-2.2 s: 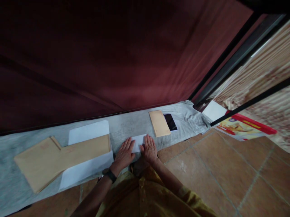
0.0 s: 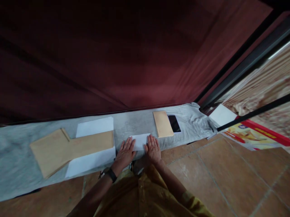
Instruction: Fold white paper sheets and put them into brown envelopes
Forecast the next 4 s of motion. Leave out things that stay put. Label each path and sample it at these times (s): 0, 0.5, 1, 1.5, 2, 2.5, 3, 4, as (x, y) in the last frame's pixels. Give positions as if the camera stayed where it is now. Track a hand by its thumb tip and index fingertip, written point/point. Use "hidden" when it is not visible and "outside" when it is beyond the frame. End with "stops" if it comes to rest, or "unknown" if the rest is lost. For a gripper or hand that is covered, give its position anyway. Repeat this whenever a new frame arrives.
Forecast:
folded white paper: (141, 142) (138, 143) (146, 144) (140, 140) (119, 138) (122, 144) (125, 144) (150, 141)
brown envelope: (92, 144) (92, 144) (92, 144) (90, 146) (91, 145) (94, 146) (95, 146) (118, 145)
left hand: (133, 151)/(135, 141) (129, 153)/(135, 146) (135, 147)/(134, 148) (112, 149)/(109, 134) (105, 155)/(107, 134) (105, 157)/(110, 136) (106, 158)/(115, 136) (131, 155)/(137, 142)
right hand: (146, 145)/(148, 137) (148, 151)/(147, 140) (153, 148)/(151, 151) (146, 143)/(146, 146) (127, 141)/(127, 143) (131, 145)/(131, 146) (133, 147)/(132, 147) (157, 146)/(155, 148)

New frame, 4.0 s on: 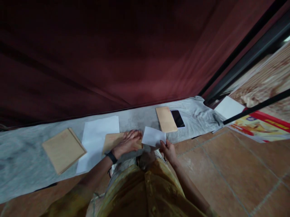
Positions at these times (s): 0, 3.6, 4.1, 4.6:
folded white paper: (154, 137) (151, 132) stops
brown envelope: (122, 142) (131, 142) (133, 144) (130, 143)
left hand: (136, 151)/(141, 139) (131, 156)/(137, 135) (134, 155)/(140, 137) (132, 153)/(138, 136)
right hand: (161, 141)/(159, 143) (144, 139)/(141, 138) (141, 147)/(140, 144) (140, 144)/(141, 143)

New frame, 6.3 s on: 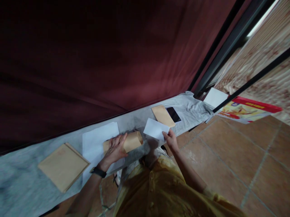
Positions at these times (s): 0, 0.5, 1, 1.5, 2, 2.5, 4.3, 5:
folded white paper: (156, 130) (151, 139) (149, 137) (147, 135) (148, 134) (150, 133) hidden hidden
brown envelope: (124, 143) (125, 143) (127, 141) (131, 140) (133, 139) (135, 135) (137, 132) (137, 132)
left hand: (126, 153)/(126, 134) (127, 152)/(129, 134) (129, 153)/(131, 133) (132, 152)/(135, 132) (132, 150)/(137, 132) (138, 149)/(133, 145) unknown
right hand: (163, 133)/(163, 130) (159, 138)/(157, 139) unknown

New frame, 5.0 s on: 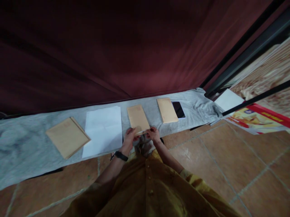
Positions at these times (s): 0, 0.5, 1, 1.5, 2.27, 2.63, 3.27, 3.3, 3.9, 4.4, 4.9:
brown envelope: (138, 119) (138, 120) (140, 112) (138, 111) (141, 118) stops
left hand: (138, 129)/(136, 129) (134, 127)/(135, 127) (134, 121)/(133, 120) (134, 120)/(134, 120) (139, 129)/(136, 123) (140, 134)/(136, 125) (137, 135)/(134, 127) (138, 135)/(135, 129) (139, 137)/(142, 133) (140, 142)/(142, 133) (138, 144)/(137, 134)
right hand: (146, 130)/(148, 130) (146, 130)/(148, 130) (147, 128)/(150, 128) (146, 127)/(147, 126) (147, 129)/(149, 130) (148, 133)/(148, 131) (147, 133)/(145, 133) (147, 133)/(146, 133) (148, 132)/(147, 131) (139, 141)/(139, 132) (147, 141)/(146, 132)

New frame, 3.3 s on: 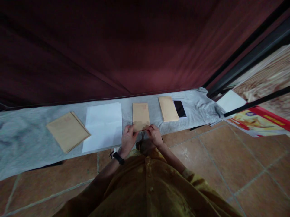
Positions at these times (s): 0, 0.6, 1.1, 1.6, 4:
left hand: (138, 132)/(136, 126) (139, 135)/(142, 131) (140, 140)/(143, 131) (138, 141)/(137, 131) (145, 129)/(143, 130)
right hand: (147, 131)/(146, 131) (148, 129)/(147, 129) (139, 139)/(139, 129) (147, 138)/(146, 129) (149, 127)/(150, 130)

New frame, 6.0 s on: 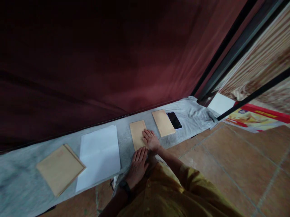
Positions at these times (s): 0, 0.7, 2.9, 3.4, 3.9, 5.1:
brown envelope: (139, 135) (140, 134) (141, 135) (148, 131) (159, 124) (141, 139)
left hand: (146, 162)/(148, 150) (148, 163)/(148, 152) (143, 152)/(140, 149) (150, 149)/(148, 146) unknown
right hand: (144, 139)/(143, 132) (131, 139)/(130, 133) (152, 145)/(153, 148) (161, 143)/(158, 145) (171, 134)/(171, 136) (154, 148)/(155, 148)

